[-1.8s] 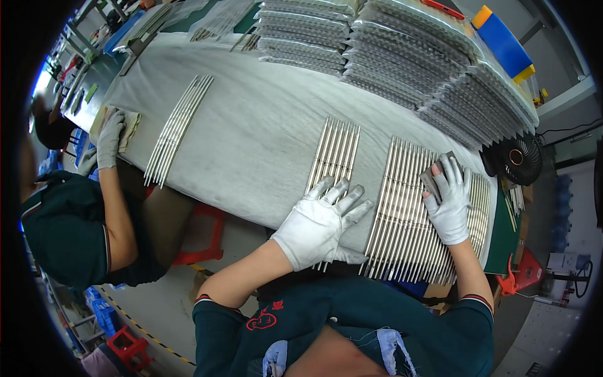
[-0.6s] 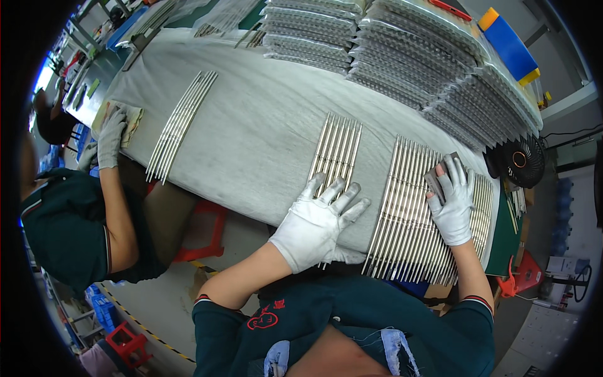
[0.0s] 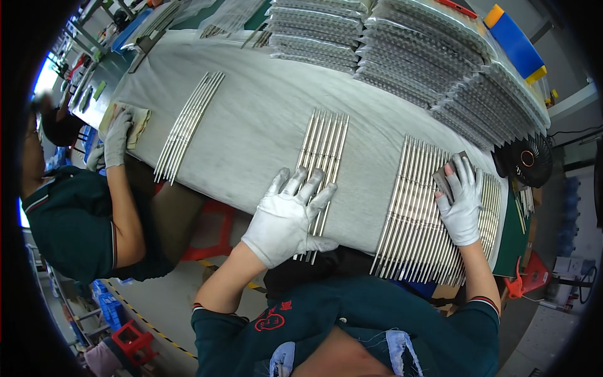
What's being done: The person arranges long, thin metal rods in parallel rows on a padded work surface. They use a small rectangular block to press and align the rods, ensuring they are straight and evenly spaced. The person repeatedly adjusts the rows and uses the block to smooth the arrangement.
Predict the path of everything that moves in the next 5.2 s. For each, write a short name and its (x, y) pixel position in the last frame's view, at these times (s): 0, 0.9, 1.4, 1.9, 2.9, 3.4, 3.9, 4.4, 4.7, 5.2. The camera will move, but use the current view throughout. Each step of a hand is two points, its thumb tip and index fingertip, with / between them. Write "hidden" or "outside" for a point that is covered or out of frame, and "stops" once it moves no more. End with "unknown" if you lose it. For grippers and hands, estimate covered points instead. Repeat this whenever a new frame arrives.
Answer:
small bunch of metal rods: (318, 176) (336, 180) (336, 179) (335, 179) (338, 180) (327, 176) (342, 181) (322, 175) (332, 179) (336, 180)
left hand: (336, 247)/(335, 184) (363, 261)/(370, 199) unknown

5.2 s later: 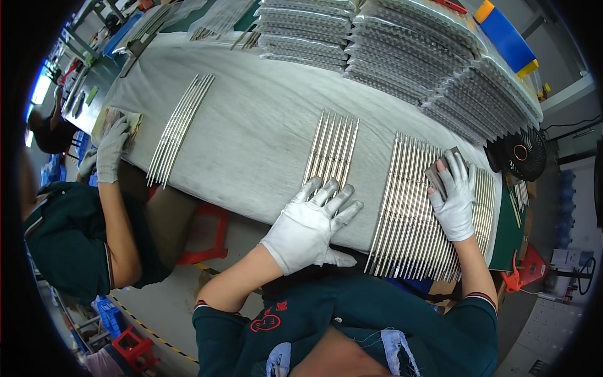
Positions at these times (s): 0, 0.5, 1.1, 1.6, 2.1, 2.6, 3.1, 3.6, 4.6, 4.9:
grey-brown rectangular block: (442, 171) (442, 172) (441, 171) (442, 171) (445, 174) (449, 181) (412, 163) (372, 149) (382, 154) (423, 157)
small bunch of metal rods: (327, 179) (315, 176) (331, 180) (330, 178) (329, 180) (326, 186) (322, 195) (322, 191) stops
left hand: (352, 262)/(357, 201) (332, 254)/(335, 192) (364, 266)/(368, 205) (363, 267)/(367, 206) (355, 277)/(362, 217) (336, 253)/(348, 231) (345, 299)/(354, 269) (353, 299)/(354, 271) (350, 298)/(353, 269) (346, 285)/(353, 258)

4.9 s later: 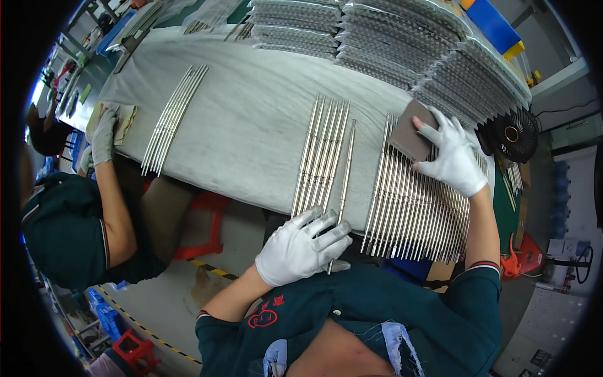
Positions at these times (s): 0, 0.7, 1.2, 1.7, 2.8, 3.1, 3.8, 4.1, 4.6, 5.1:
grey-brown rectangular block: (414, 131) (436, 148) stops
small bunch of metal rods: (317, 171) (322, 164) (323, 161) (304, 158) (299, 163) (299, 162) (300, 164) (316, 165) (301, 165) (311, 170)
left hand: (342, 267)/(349, 238) (334, 259)/(343, 213) (332, 262)/(337, 221) (305, 254)/(296, 212) (300, 258)/(301, 213) (288, 253)/(283, 200) (307, 259)/(311, 211) (325, 261)/(338, 225) (303, 249)/(312, 217) (317, 257)/(329, 229)
right hand: (418, 166)/(414, 122) (355, 234)/(347, 181) (344, 244)/(316, 180) (300, 233)/(267, 174) (281, 104)/(279, 75) (291, 82)/(289, 79) (284, 108)/(275, 83) (309, 114)/(299, 87) (288, 110)/(280, 83) (306, 112)/(298, 85)

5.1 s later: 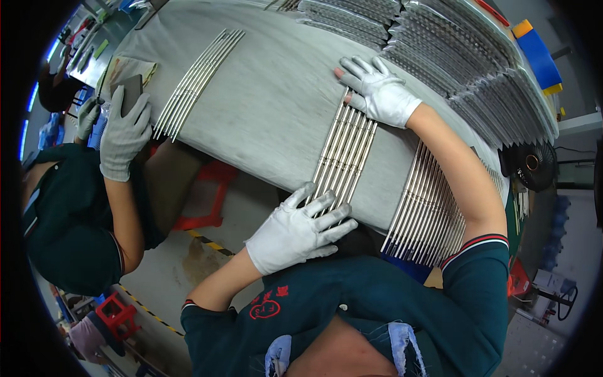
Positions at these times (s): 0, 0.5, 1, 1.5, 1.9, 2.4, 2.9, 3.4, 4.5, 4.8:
grey-brown rectangular block: (475, 162) (475, 162) (475, 162) (464, 180) (474, 176) (471, 154) (473, 127) stops
small bunch of metal rods: (342, 159) (345, 161) (333, 160) (381, 175) hidden hidden hidden hidden hidden hidden
wide row of metal rods: (446, 200) (446, 200) (446, 200) (446, 200) (446, 200) (446, 200) (446, 200) (437, 203) (427, 193) (417, 186)
left hand: (333, 249)/(351, 223) (307, 240)/(304, 190) (290, 239)/(276, 173) (354, 254)/(367, 197) (370, 240)/(384, 196) (368, 235)/(385, 193) (367, 243)/(384, 197) (405, 217)/(424, 175) (369, 178)/(378, 133) (371, 177)/(378, 133)
right hand: (343, 99)/(337, 69) (321, 139)/(308, 101) (298, 129)/(286, 94) (443, 182)/(460, 136) (458, 177)/(477, 150) (468, 165)/(476, 135) (479, 134)/(488, 114) (444, 210)/(457, 176) (439, 225)/(445, 189) (439, 169)/(443, 143)

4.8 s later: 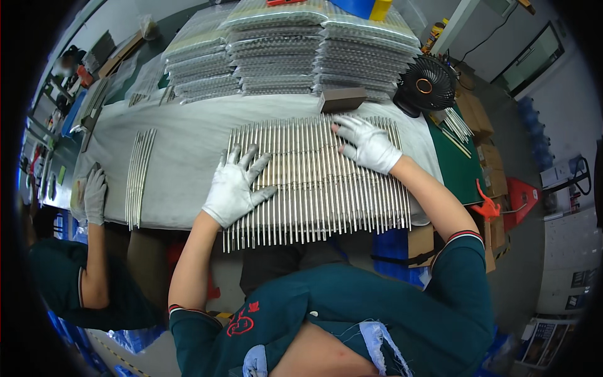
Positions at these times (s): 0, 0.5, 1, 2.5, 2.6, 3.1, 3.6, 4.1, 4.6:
grey-brown rectangular block: (342, 100) (342, 100) (342, 100) (342, 100) (342, 100) (342, 100) (342, 100) (337, 109) (336, 139)
wide row of metal rods: (316, 177) (315, 178) (309, 180) (316, 179) (314, 180) (311, 179) (307, 178) stops
left hand: (275, 191)/(267, 155) (276, 189)/(267, 152) (275, 190)/(265, 153) (231, 159)/(235, 142) (230, 160)/(234, 142) (244, 179)/(238, 151) (277, 251)/(266, 200) (280, 248)/(270, 199) (285, 247)/(284, 209)
right hand: (337, 152)/(332, 129) (324, 122)/(326, 111) (314, 124)/(320, 115) (375, 126)/(372, 118) (374, 126)/(370, 118) (358, 127)/(357, 119) (353, 122)/(354, 105) (355, 110)/(353, 91) (354, 153)/(348, 125)

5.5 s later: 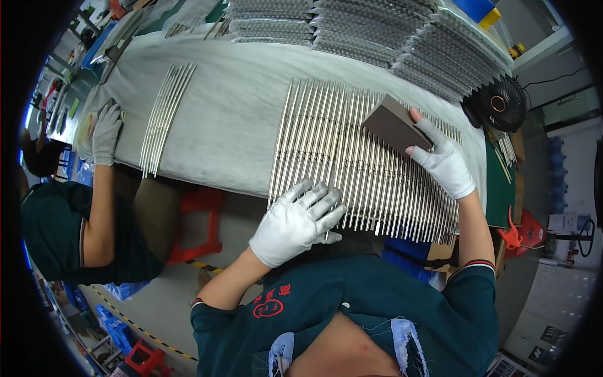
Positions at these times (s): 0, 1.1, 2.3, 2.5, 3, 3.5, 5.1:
grey-brown rectangular block: (398, 126) (389, 134) (411, 131) (410, 131) (404, 131) (374, 132) (409, 133)
left hand: (337, 239)/(343, 206) (347, 242)/(347, 208) (337, 238)/(344, 196) (338, 231)/(348, 195) (346, 237)/(353, 207) (354, 241)/(355, 208) (350, 236)/(355, 211)
right hand: (407, 151)/(407, 111) (405, 148)/(390, 115) (424, 150)/(421, 115) (423, 154)/(420, 115) (417, 156)/(416, 116) (392, 148)/(371, 114) (424, 155)/(420, 117)

